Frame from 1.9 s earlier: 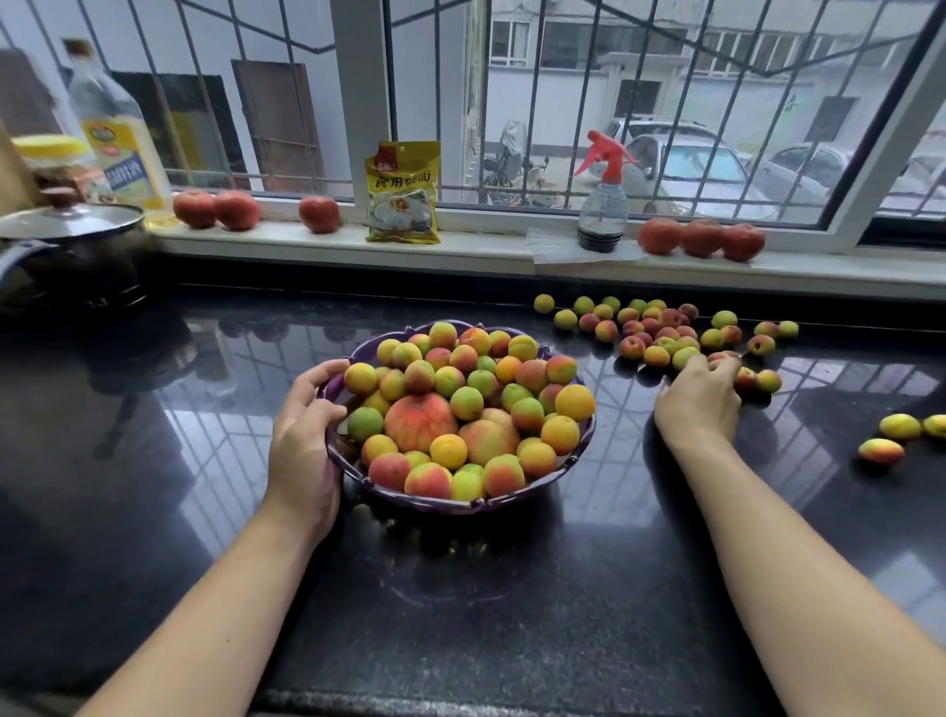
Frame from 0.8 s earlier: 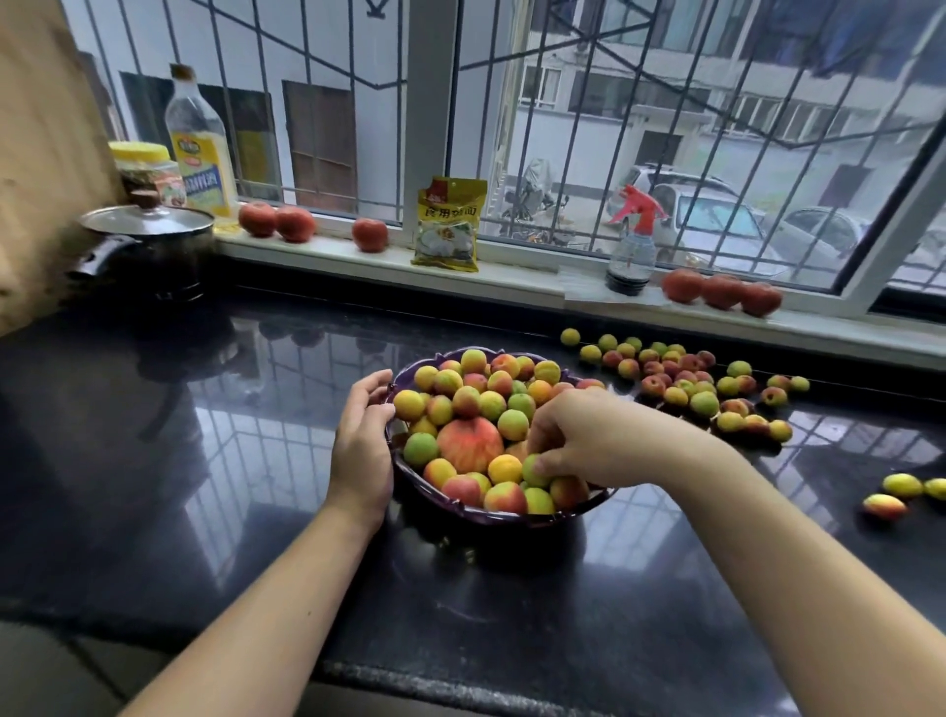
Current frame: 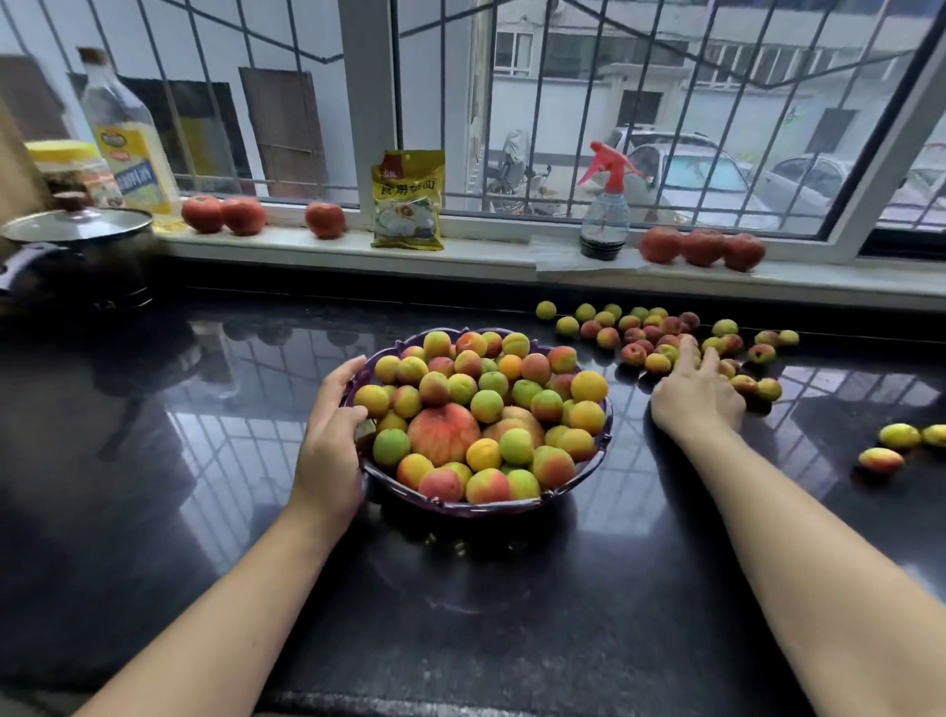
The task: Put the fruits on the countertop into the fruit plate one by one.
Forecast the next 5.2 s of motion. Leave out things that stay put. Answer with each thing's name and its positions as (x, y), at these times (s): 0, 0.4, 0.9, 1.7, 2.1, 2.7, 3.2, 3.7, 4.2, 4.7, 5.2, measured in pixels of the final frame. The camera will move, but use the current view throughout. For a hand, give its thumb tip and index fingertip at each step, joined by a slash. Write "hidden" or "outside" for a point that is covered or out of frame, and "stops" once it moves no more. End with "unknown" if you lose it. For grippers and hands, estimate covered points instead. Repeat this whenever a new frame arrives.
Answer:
large green apricot: (678, 363) (676, 361) (486, 409) stops
yellow apricot: (658, 364) (658, 364) hidden hidden hidden (559, 317) (513, 379) (467, 441) stops
yellow-orange apricot: (545, 310) (545, 310) (545, 310) (545, 310) (545, 310) (545, 310) (545, 310) (545, 310) (539, 286) (530, 255) (388, 456)
left hand: (364, 409)/(377, 361) (363, 412)/(380, 367) (361, 410)/(377, 369) (362, 411)/(375, 368) (363, 416)/(379, 374) (361, 414)/(377, 373) (361, 412)/(379, 371) (356, 395)/(363, 356) stops
right hand: (671, 382)/(693, 337) (667, 363)/(690, 351) (476, 418)/(467, 386) (635, 349)/(630, 338) (625, 370)/(636, 349) (552, 321)/(539, 292) (412, 445)/(430, 430) (567, 299)/(557, 301) (539, 321)/(530, 307) (521, 260)/(516, 231) (395, 450)/(366, 437)

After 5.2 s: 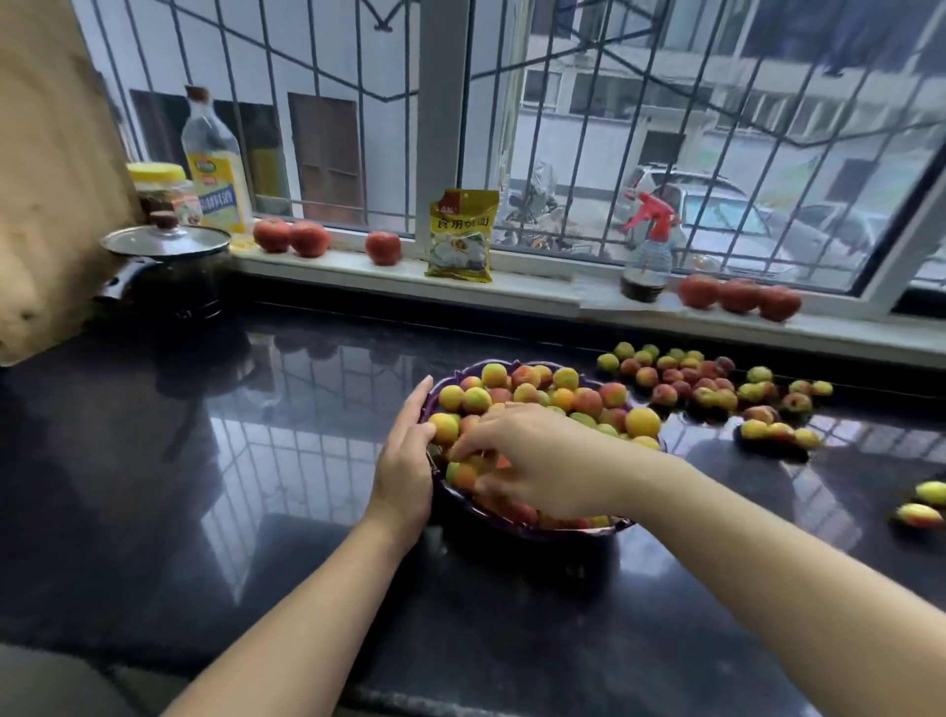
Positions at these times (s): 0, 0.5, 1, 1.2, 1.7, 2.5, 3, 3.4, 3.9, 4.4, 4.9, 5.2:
yellow-orange apricot: (464, 478) (525, 492) stops
red and yellow apricot: (664, 396) (664, 396) (664, 396) (662, 381) (655, 334) (490, 463) (491, 471) stops
green and red apricot: (608, 362) (608, 362) (608, 362) (608, 362) (608, 362) (608, 362) (608, 362) (640, 364) (698, 367) (512, 441) (516, 456) (516, 456)
left hand: (427, 420)/(434, 376) (428, 423)/(437, 380) (450, 431)/(437, 384) (443, 419)/(433, 382) (413, 409)/(419, 386) (433, 413)/(438, 388) (445, 416)/(448, 394) (437, 422)/(447, 398) (448, 417)/(455, 395) (438, 417)/(457, 403) stops
right hand: (475, 473)/(446, 459) (573, 410)/(558, 403) (665, 425)/(672, 391) (651, 397)/(664, 380) (636, 354)/(633, 319) (488, 465)/(464, 432) (606, 406)/(604, 376) (595, 383)/(599, 353) (690, 372)/(680, 346) (513, 442)/(491, 423) (570, 384)/(556, 368) (663, 412)/(662, 388)

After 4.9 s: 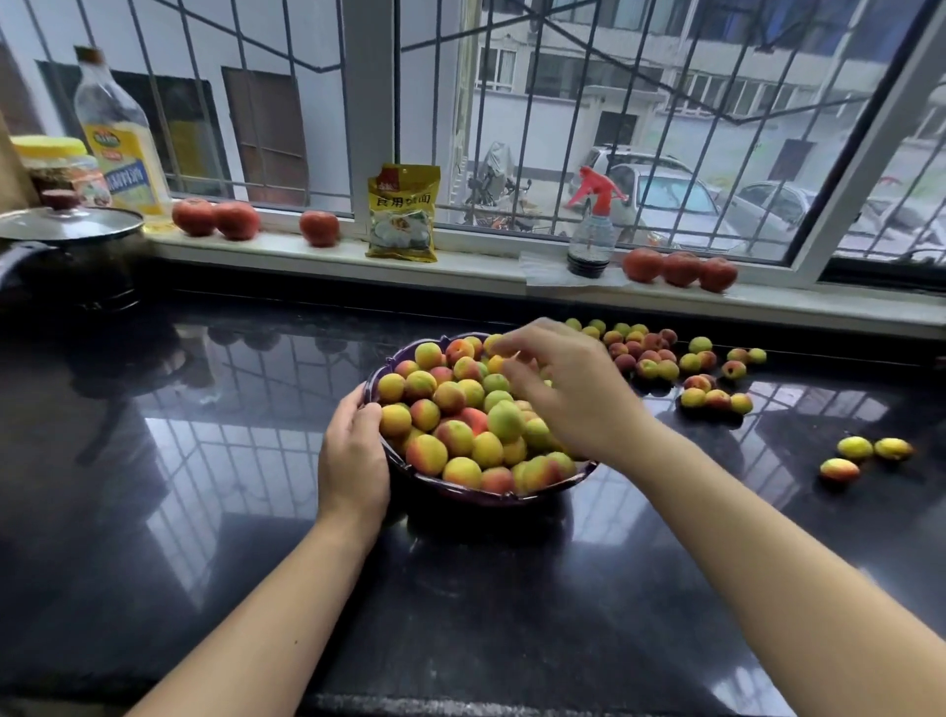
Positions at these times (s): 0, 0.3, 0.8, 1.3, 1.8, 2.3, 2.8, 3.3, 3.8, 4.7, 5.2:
round yellow apricot: (593, 352) (593, 352) (587, 361) (579, 374) (522, 438) (517, 445) stops
red-green apricot: (646, 370) (646, 370) (646, 370) (646, 370) (646, 370) (646, 366) (646, 363) (646, 360) (577, 376) (555, 411) (555, 411)
right hand: (503, 360)/(489, 344) (608, 386)/(607, 362) (589, 357)/(596, 344) (575, 384)/(579, 357) (508, 445)/(516, 422) (609, 351)/(601, 356) (630, 375)/(644, 359) (643, 361)/(650, 353) (580, 390)/(575, 346) (618, 349)/(607, 347) (654, 378)/(673, 375)

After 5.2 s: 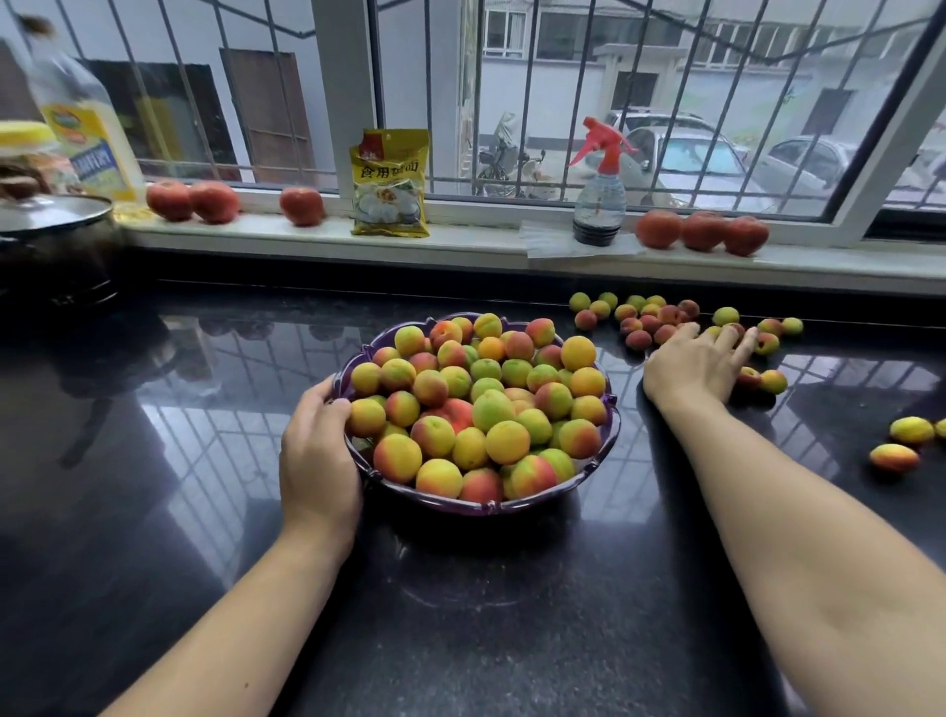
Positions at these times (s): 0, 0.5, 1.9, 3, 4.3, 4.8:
blushed green apricot: hidden (657, 339) (520, 384) stops
golden apricot: hidden hidden hidden (573, 303) (514, 356) (514, 356)
right hand: (672, 355)/(695, 352) (649, 346)/(665, 331) (703, 400)/(704, 369) (565, 317)/(556, 285) (719, 386)/(726, 366) (732, 403)/(750, 388)

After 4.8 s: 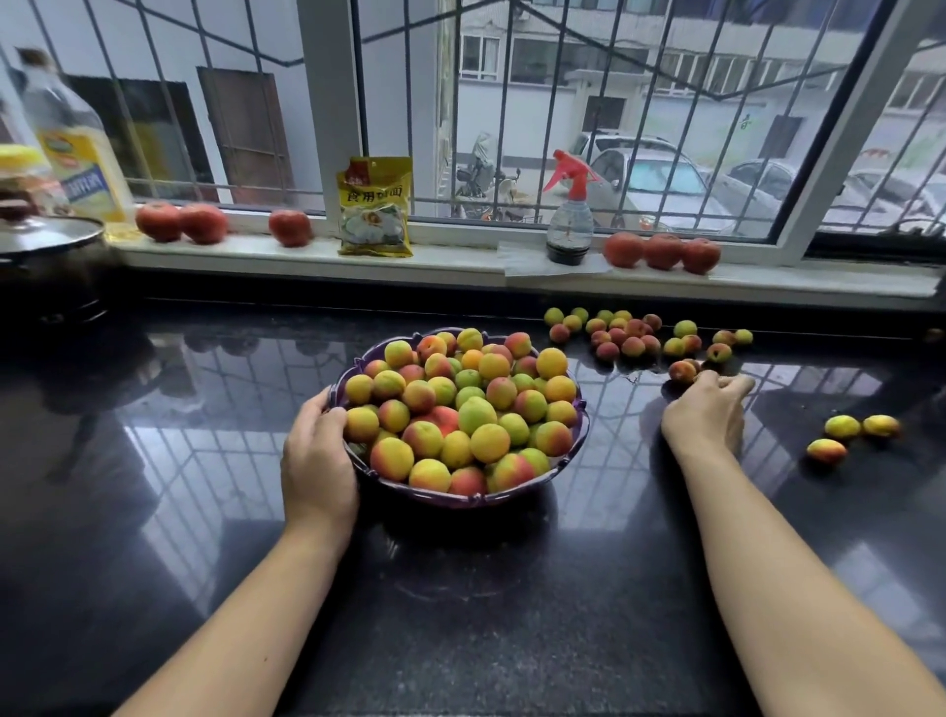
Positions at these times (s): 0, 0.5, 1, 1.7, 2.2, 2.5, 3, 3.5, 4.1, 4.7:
red-orange apricot: hidden (604, 340) (426, 406) (434, 406) stops
small red apricot: (559, 334) (559, 334) (559, 334) (559, 334) (573, 331) (582, 329) (462, 332) (460, 386) (444, 382) (444, 382)
left hand: (335, 411)/(356, 389) (334, 411)/(353, 386) (334, 410)/(354, 384) (337, 410)/(358, 389) (336, 413)/(356, 388) (338, 412)/(354, 386) (340, 407)/(354, 384) (340, 407)/(354, 384) (334, 390)/(341, 362) (342, 368)/(364, 352)
right hand: (689, 407)/(704, 393) (598, 340)/(599, 321) (417, 401)/(423, 386) (594, 316)/(587, 316) (551, 352)/(553, 332) (574, 336)/(576, 318) (462, 340)/(450, 322) (456, 388)/(445, 374) (582, 291)/(570, 290) (541, 326)/(545, 308)

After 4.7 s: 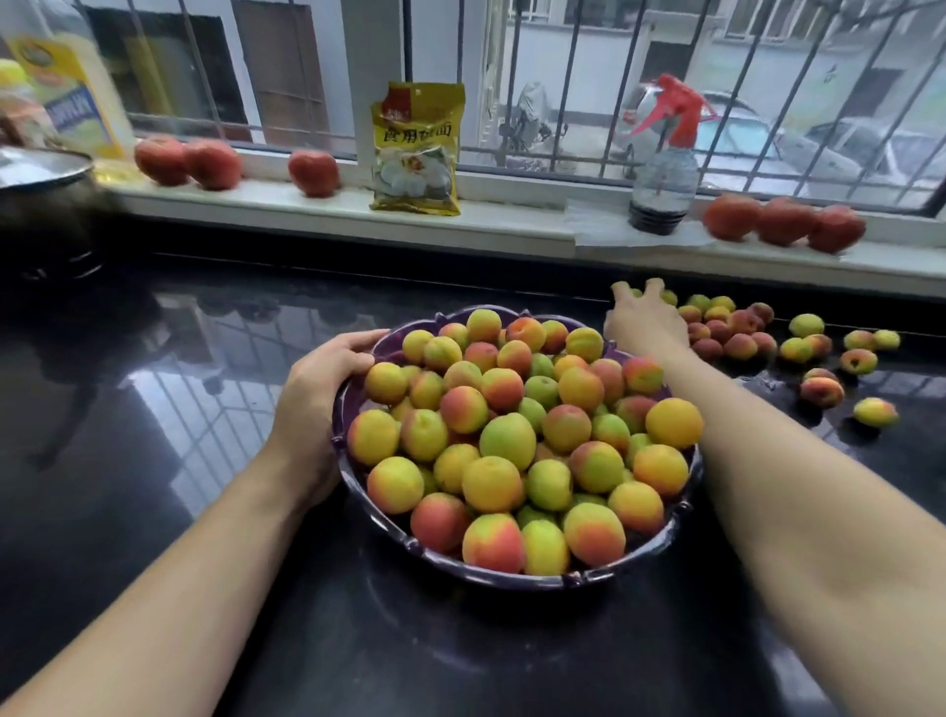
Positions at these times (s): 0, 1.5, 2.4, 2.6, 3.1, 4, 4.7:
small yellow-green apricot: (661, 310) (661, 310) (661, 310) hidden hidden (484, 348) (486, 353)
right hand: (619, 312)/(624, 289) (548, 343)/(529, 325) (678, 344)/(670, 324) (652, 330)/(646, 298) (646, 325)/(644, 307) (473, 338)/(462, 326) (690, 339)/(677, 328)

